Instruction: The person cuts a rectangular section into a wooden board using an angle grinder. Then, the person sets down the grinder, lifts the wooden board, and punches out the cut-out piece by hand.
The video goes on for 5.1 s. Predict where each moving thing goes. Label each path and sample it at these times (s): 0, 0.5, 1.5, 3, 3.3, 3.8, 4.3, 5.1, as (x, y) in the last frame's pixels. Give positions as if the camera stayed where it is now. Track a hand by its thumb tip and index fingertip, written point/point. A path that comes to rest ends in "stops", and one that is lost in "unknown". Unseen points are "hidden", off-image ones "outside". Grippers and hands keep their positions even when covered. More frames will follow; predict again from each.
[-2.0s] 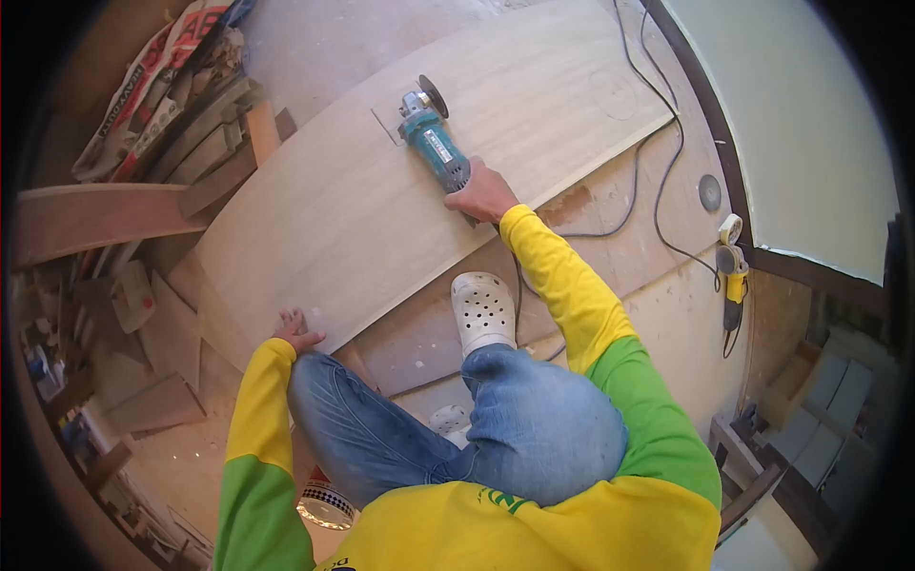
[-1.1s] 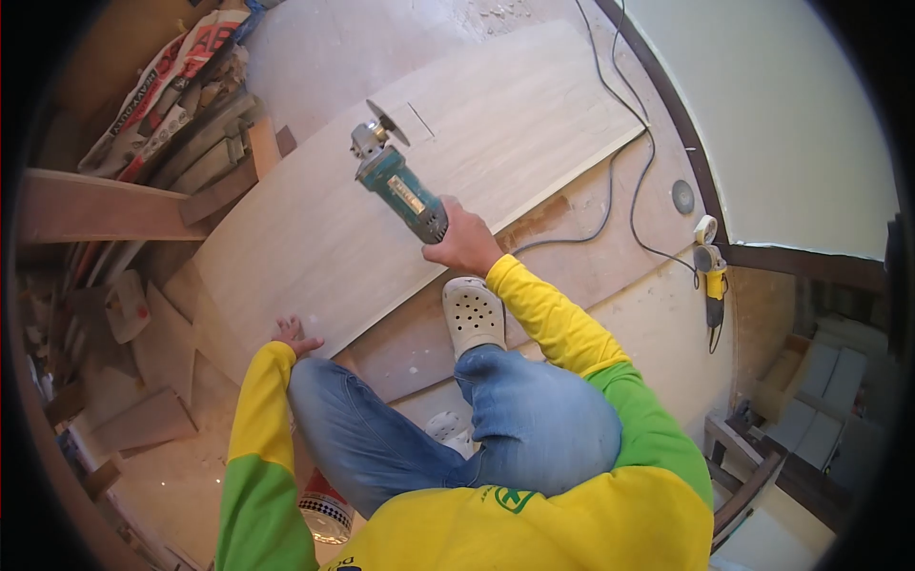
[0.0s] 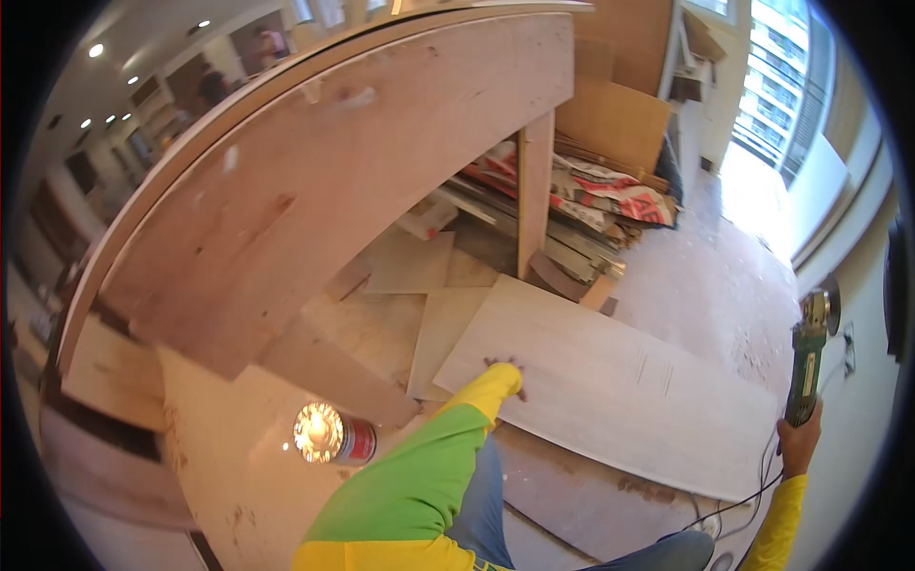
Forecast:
teal angle grinder: (808, 360) (760, 346) (709, 355) (680, 410) stops
left hand: (526, 398)/(521, 362) (598, 377)/(573, 337) (787, 464)/(776, 444) (719, 568)/outside outside outside outside outside
right hand: (788, 421)/(809, 387) (765, 386)/(771, 354) (731, 386)/(726, 362) (701, 427)/(693, 412) stops

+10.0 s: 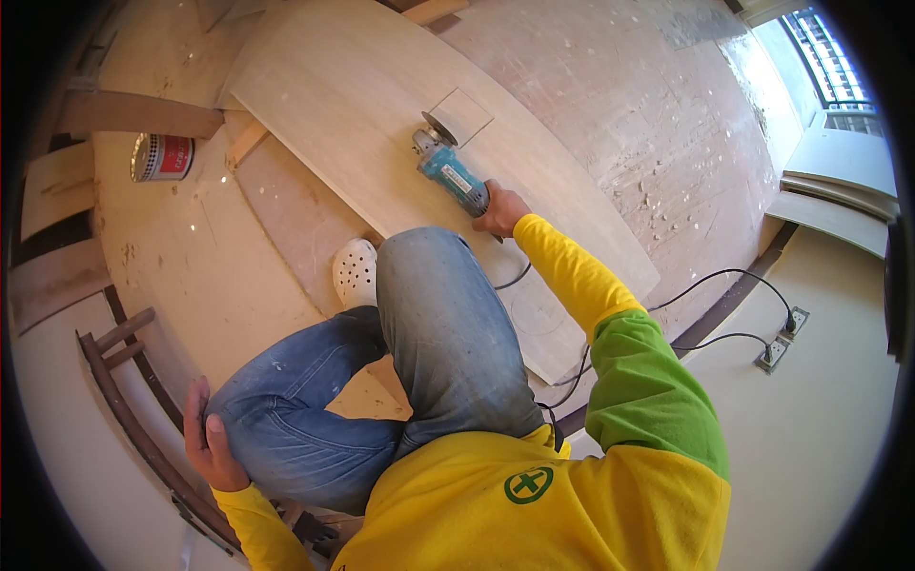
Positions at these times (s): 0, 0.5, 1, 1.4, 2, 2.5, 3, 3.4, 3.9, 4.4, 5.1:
teal angle grinder: (450, 173) (448, 171) (448, 170) (447, 169) (453, 177) (454, 179) (457, 179) (452, 171) (450, 170) (493, 151) (486, 138)
left hand: (208, 414)/(192, 379) (209, 417)/(192, 381) (209, 419)/(192, 382) (211, 421)/(192, 383) (210, 419)/(193, 384) (209, 419)/(193, 384) (209, 418)/(191, 386) (211, 421)/(193, 389) (209, 421)/(190, 388) (181, 347)/(171, 318) (187, 358)/(171, 335)
right hand: (476, 219)/(486, 192) (473, 217)/(484, 189) (473, 216)/(483, 188) (472, 214)/(482, 187) (478, 222)/(489, 195) (480, 224)/(491, 196) (482, 225)/(492, 197) (477, 216)/(486, 189) (477, 217)/(485, 189) (519, 203)/(525, 174) (512, 182)/(518, 159)

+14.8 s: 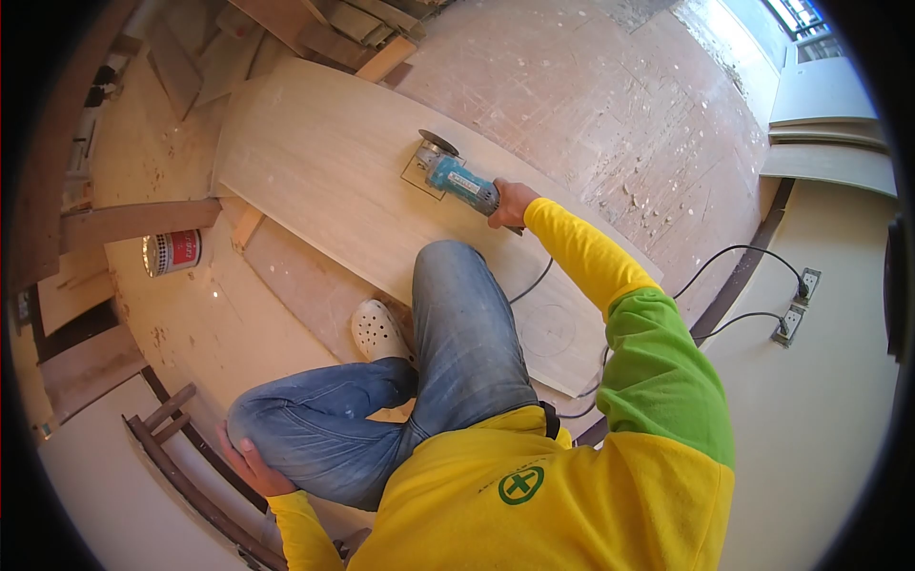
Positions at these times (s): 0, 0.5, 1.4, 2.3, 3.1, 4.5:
teal angle grinder: (459, 180) (466, 186) (469, 187) (458, 179) (527, 225) (552, 217)
left hand: (239, 438)/(222, 419) (238, 437)/(222, 418) (238, 439)/(222, 419) (238, 438)/(221, 418) (267, 436)/(234, 419) (493, 367)/(507, 284)
right hand: (493, 219)/(496, 194) (501, 225)/(506, 200) (503, 227)/(508, 201) (492, 219)/(497, 193) (535, 295)/(545, 256) (486, 290)/(521, 267)

